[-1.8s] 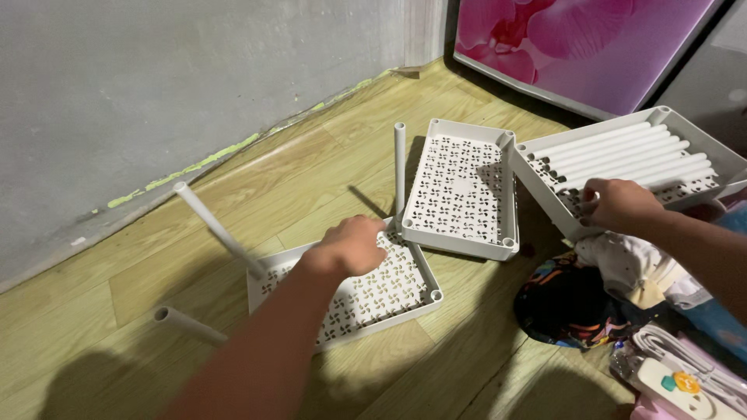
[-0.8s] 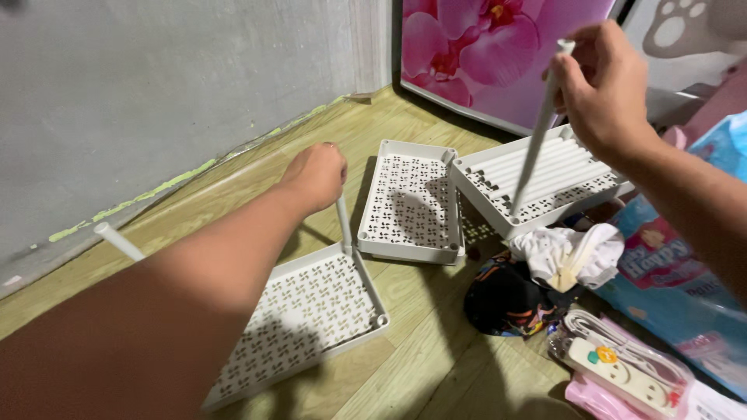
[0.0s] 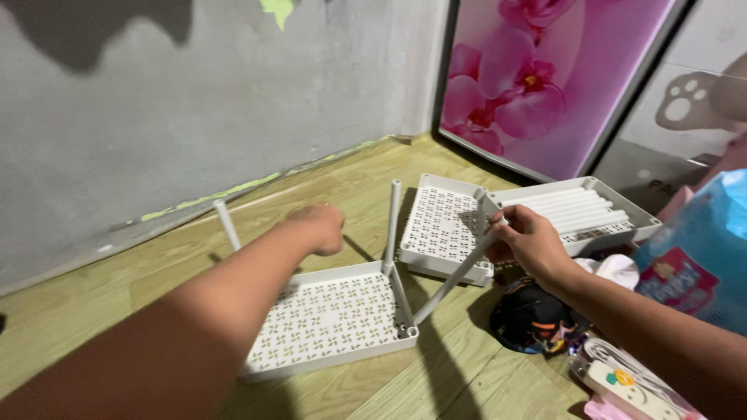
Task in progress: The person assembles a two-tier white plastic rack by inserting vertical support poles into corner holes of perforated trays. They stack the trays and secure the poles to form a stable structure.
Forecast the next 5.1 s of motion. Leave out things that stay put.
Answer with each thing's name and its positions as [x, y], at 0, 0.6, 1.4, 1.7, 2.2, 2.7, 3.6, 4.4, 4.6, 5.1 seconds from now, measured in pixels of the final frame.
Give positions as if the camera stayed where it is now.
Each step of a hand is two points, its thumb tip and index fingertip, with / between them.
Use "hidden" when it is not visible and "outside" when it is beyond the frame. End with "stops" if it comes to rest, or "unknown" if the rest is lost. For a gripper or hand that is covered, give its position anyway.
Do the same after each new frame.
white plastic pole: [455, 278] [432, 286] [450, 271] [442, 274] [446, 275] [450, 282] [453, 281] [449, 279] [455, 280] [448, 279]
white plastic pole: hidden [224, 343] [262, 327] [259, 331] [258, 331] [252, 334] [245, 336] [253, 332] [257, 331] [247, 339]
left hand: [326, 239]/[333, 231] [225, 324]/[224, 316] [298, 252]/[282, 234] [314, 243]/[283, 209] [320, 247]/[290, 213] [319, 247]/[289, 216] [318, 249]/[289, 223] stops
right hand: [497, 222]/[493, 223] [448, 247]/[445, 240] [453, 239]/[468, 248] [433, 258]/[432, 252] [437, 258]/[444, 266] [455, 251]/[460, 260] [466, 266]/[477, 254] [471, 260]/[452, 251] [473, 261]/[471, 252] [448, 259]/[460, 250]

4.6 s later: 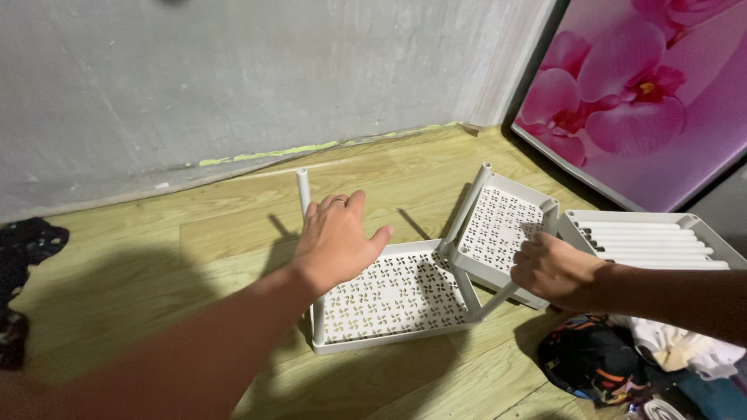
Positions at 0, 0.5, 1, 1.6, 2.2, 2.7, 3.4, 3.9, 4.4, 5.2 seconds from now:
white perforated plastic tray: [504, 233] [504, 233] [504, 233] [504, 233] [504, 233] [504, 233] [504, 233] [504, 233] [509, 234] [546, 171]
white plastic pole: [504, 294] [494, 290] [496, 293] [501, 295] [498, 298] [496, 292] [514, 283] stops
white plastic pole: [319, 316] [311, 324] [313, 323] [314, 321] [307, 327] [309, 324] [313, 317] [321, 315] stops
left hand: [386, 230]/[358, 203] [386, 236]/[356, 203] [383, 234]/[354, 212] [380, 230]/[351, 208] [380, 233]/[352, 207] [379, 232]/[351, 212] [379, 230]/[351, 203] [387, 232]/[358, 181] [385, 236]/[359, 186] [370, 227]/[345, 188]
right hand: [537, 282]/[538, 272] [509, 272]/[525, 267] [516, 271]/[526, 280] [544, 277]/[537, 270] [524, 291]/[536, 291] [517, 282]/[521, 281] [551, 236]/[544, 253] [532, 282]/[533, 285] [525, 282]/[522, 292] [599, 191]/[568, 214]

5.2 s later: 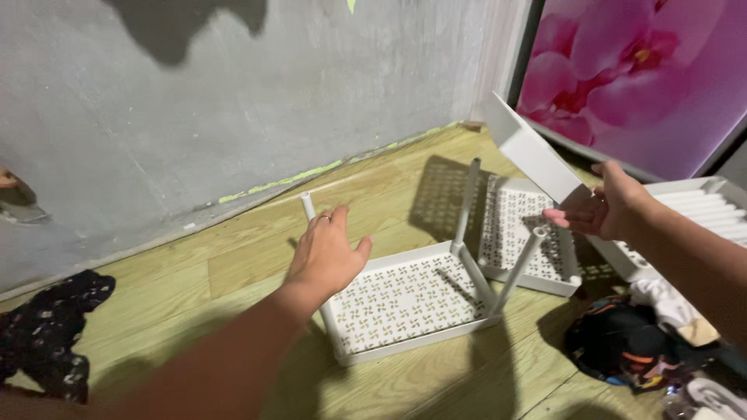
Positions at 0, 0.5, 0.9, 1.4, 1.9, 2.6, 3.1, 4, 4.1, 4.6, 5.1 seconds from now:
white perforated plastic tray: [539, 161] [530, 105] [537, 116] [505, 156] [466, 202] [435, 212] [439, 213] [437, 214] [437, 214] [443, 220] [448, 222]
white plastic pole: [517, 272] [517, 272] [508, 271] [516, 325] [533, 315] [533, 315] [533, 315] [527, 317] [525, 317] [521, 323] [526, 332]
white plastic pole: [309, 210] [309, 210] [306, 229] [334, 225] [314, 296] [314, 296] [314, 296] hidden hidden hidden hidden
white plastic pole: [467, 204] [467, 204] [458, 207] [503, 243] [494, 270] [494, 270] [494, 270] hidden hidden hidden hidden
white plastic pole: [331, 329] [325, 318] [331, 323] [315, 291] [328, 291] stops
left hand: [367, 240]/[341, 208] [337, 296]/[312, 284] [329, 292]/[320, 299] [305, 274]/[315, 273] [334, 255]/[334, 248] [326, 216]/[321, 247] [337, 218]/[313, 220] [554, 289]/[556, 256] [549, 290]/[560, 241] [533, 304]/[573, 230] [536, 300]/[577, 238]
right hand: [594, 172]/[570, 199] [651, 133]/[640, 139] [682, 131]/[686, 118] [640, 146]/[651, 144] [584, 184]/[592, 190] [544, 179]/[539, 190] [577, 267]/[566, 256] [548, 297]/[535, 297] [546, 298]/[534, 297] [518, 294]/[512, 299] [517, 294]/[513, 301]

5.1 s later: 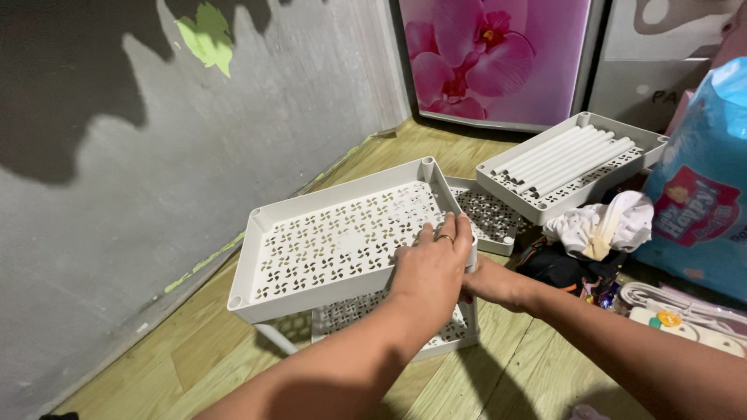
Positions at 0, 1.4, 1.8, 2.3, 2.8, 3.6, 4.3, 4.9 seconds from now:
white perforated plastic tray: [391, 321] [391, 321] [372, 320] [353, 334] [378, 334] stops
white perforated plastic tray: [350, 240] [343, 242] [337, 236] [301, 235] [315, 243] [319, 242] [323, 244] [326, 243]
white plastic pole: [473, 306] [461, 300] [447, 277] hidden hidden hidden hidden hidden
white plastic pole: [277, 338] [277, 338] [291, 366] [397, 317] [417, 304] [419, 305] [422, 312] [424, 314]
left hand: [450, 278]/[460, 214] [437, 289]/[442, 243] [337, 288]/[321, 290] [356, 215]/[359, 222] [400, 219]/[380, 208] [399, 219]/[379, 215] [427, 218]/[378, 212] [423, 224]/[382, 213]
right hand: [445, 277]/[447, 284] [463, 228]/[456, 240] [482, 185]/[454, 207] [443, 203]/[427, 227] [417, 230]/[394, 277] [414, 244]/[408, 264] [416, 239]/[402, 272] [419, 240]/[394, 262]

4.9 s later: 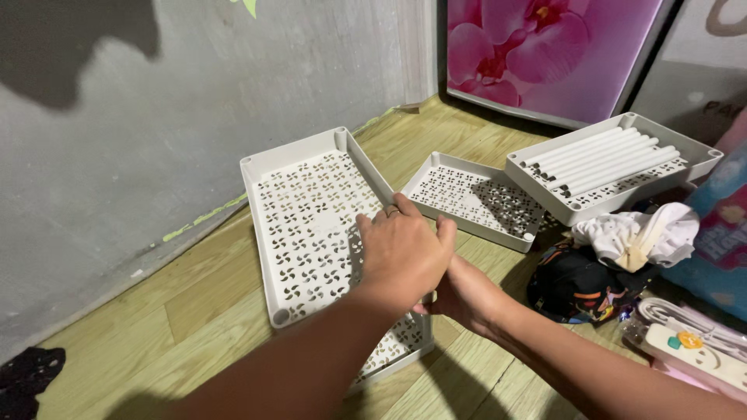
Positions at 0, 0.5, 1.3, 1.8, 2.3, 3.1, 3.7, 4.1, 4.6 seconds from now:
white perforated plastic tray: [377, 330] [364, 311] [349, 333] [370, 332] [370, 332] [370, 332] [370, 332] [355, 331] [345, 333]
white perforated plastic tray: [327, 222] [344, 206] [315, 233] [321, 238] [321, 237] [329, 240] [326, 236] [336, 228] [317, 224]
white plastic pole: hidden [380, 337] [447, 296] [447, 304] [449, 303] [452, 307] [450, 305] [460, 273] hidden
white plastic pole: hidden hidden [213, 330] [226, 332] [226, 332] [226, 332] [226, 332] [295, 344] [376, 358]
white plastic pole: [426, 315] [455, 270] hidden hidden hidden hidden hidden hidden hidden
left hand: [441, 216]/[395, 196] [420, 228]/[400, 214] [414, 260]/[389, 240] [474, 288]/[436, 187] [468, 292]/[431, 189] [460, 289]/[436, 195] [451, 284]/[435, 198] [386, 278]/[375, 245] [390, 223]/[380, 226]
right hand: [433, 234]/[401, 253] [466, 187]/[446, 204] [461, 205]/[432, 247] [451, 215]/[441, 224] [450, 221]/[440, 247] [459, 226]/[442, 247] [457, 228]/[437, 241] [489, 191]/[457, 217] [477, 211]/[460, 236]

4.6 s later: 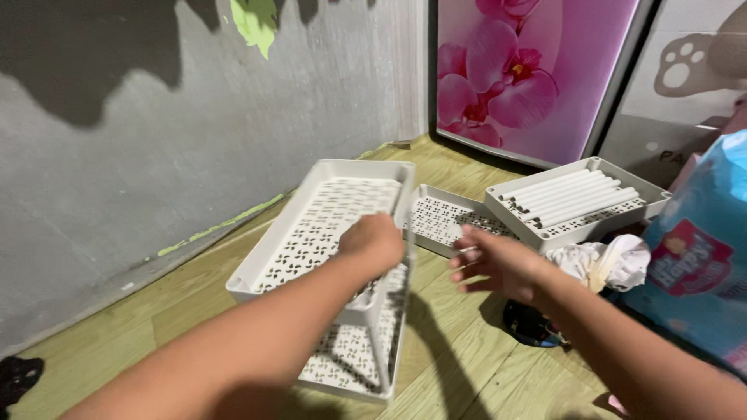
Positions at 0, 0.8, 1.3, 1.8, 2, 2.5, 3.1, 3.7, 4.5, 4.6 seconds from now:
white perforated plastic tray: [353, 330] [380, 333] [380, 333] [379, 326] [386, 328] [382, 312] [356, 322] [365, 321] stops
white perforated plastic tray: [330, 234] [348, 230] [347, 228] [359, 223] [361, 228] [358, 226] [337, 233] stops
white plastic pole: hidden hidden hidden [364, 344] [390, 351] [398, 342] [422, 326] [429, 324] stops
white plastic pole: [379, 354] [423, 324] [423, 321] [450, 297] [460, 285] [459, 273] [436, 258] hidden hidden hidden
left hand: [393, 236]/[384, 239] [443, 226]/[406, 244] [441, 229]/[406, 243] [431, 276]/[408, 260] [422, 299]/[404, 260] [419, 272]/[404, 243] [427, 239]/[399, 222] [453, 247]/[420, 226] [455, 250]/[413, 211] [457, 253]/[412, 211]
right hand: [466, 226]/[451, 249] [429, 258]/[406, 283] [431, 256]/[404, 279] [461, 223]/[442, 242] [473, 212]/[455, 235] [464, 218]/[449, 228] [457, 226]/[440, 252] [424, 257]/[407, 268] [424, 252]/[404, 275] [424, 256]/[404, 274]

